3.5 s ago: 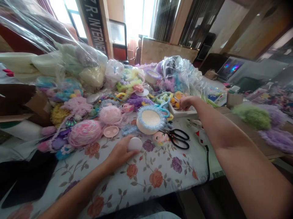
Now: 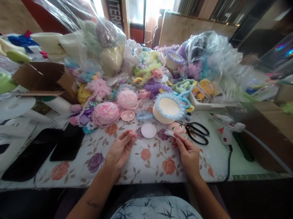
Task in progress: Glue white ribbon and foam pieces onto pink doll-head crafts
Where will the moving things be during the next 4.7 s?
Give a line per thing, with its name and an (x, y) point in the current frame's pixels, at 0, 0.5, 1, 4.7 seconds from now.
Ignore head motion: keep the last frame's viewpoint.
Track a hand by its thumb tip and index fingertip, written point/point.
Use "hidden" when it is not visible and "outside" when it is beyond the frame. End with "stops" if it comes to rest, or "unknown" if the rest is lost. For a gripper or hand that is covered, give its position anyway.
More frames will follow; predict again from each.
white round foam disc: (148, 131) (148, 131) (148, 131) (144, 125)
white printed ribbon strip: (170, 133) (170, 130) (165, 132) (165, 136)
left hand: (133, 135)/(130, 132) (133, 132)/(134, 129) (128, 132)/(126, 127) (148, 130)/(147, 125)
right hand: (177, 139)/(175, 134) (173, 133)/(170, 133) (168, 136)/(168, 135) (218, 132)/(228, 138)

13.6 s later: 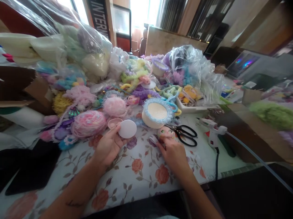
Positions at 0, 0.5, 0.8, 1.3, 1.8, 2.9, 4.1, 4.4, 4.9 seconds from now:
white round foam disc: (127, 129) (132, 136) (136, 139) (137, 145) (136, 142) (135, 141) (132, 136) (133, 137) (134, 138)
white printed ribbon strip: (154, 141) (153, 139) (149, 128) (146, 133) (146, 131) (145, 131) (136, 126) stops
left hand: (120, 125)/(124, 121) (128, 129)/(132, 127) (134, 135)/(138, 132) (140, 148)/(143, 140) (140, 145)/(142, 138) (140, 142)/(142, 138) (136, 133)/(138, 137) (137, 135)/(138, 139) (139, 135)/(141, 138)
right hand: (157, 142)/(158, 139) (153, 147)/(153, 135) (146, 129)/(147, 133) (143, 135)/(146, 138) (142, 134)/(146, 138) (141, 135)/(145, 139) (139, 136)/(140, 137) stops

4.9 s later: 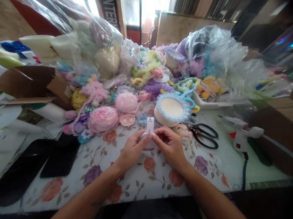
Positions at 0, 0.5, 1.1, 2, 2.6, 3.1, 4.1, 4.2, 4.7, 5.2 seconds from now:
white round foam disc: (146, 136) (147, 136) (149, 134) (153, 136) (151, 139) (151, 137) (151, 136) (151, 135) (154, 137) (152, 136)
white printed ribbon strip: (150, 126) (146, 126) (140, 125) (150, 121) (147, 123) (147, 122) (148, 122) (148, 123) (150, 123) (147, 124)
left hand: (152, 133)/(154, 137) (151, 135)/(150, 138) (150, 133)/(148, 133) (154, 124)/(151, 134) (152, 129)/(150, 134) (149, 125)/(148, 134) (155, 132)/(152, 130) (155, 132)/(153, 129) (155, 131)/(150, 137) (155, 133)/(150, 136)
right hand: (153, 134)/(153, 137) (150, 137)/(150, 135) (145, 138)/(153, 139) (153, 135)/(153, 135) (151, 136)/(154, 139) (151, 135)/(152, 136) (154, 134)/(152, 134) (152, 135)/(151, 133) (153, 135)/(154, 135) (150, 138)/(152, 139)

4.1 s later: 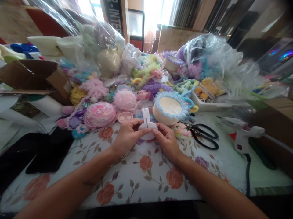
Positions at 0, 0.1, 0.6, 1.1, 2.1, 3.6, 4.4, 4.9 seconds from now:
white printed ribbon strip: (146, 117) (146, 118) (148, 118) (145, 119) (139, 122) (142, 120) (147, 118) (147, 118)
left hand: (152, 127)/(150, 126) (153, 127)/(150, 126) (152, 126)/(147, 133) (152, 128)/(148, 132) (148, 125)/(147, 126) (148, 124)/(147, 130) (154, 128)/(151, 130) (154, 130)/(153, 127)
right hand: (151, 129)/(149, 130) (149, 130)/(148, 129) (150, 130)/(152, 131) (147, 132)/(149, 136) (148, 136)/(151, 138) (146, 134)/(148, 135) (150, 130)/(152, 133) (151, 130)/(152, 131)

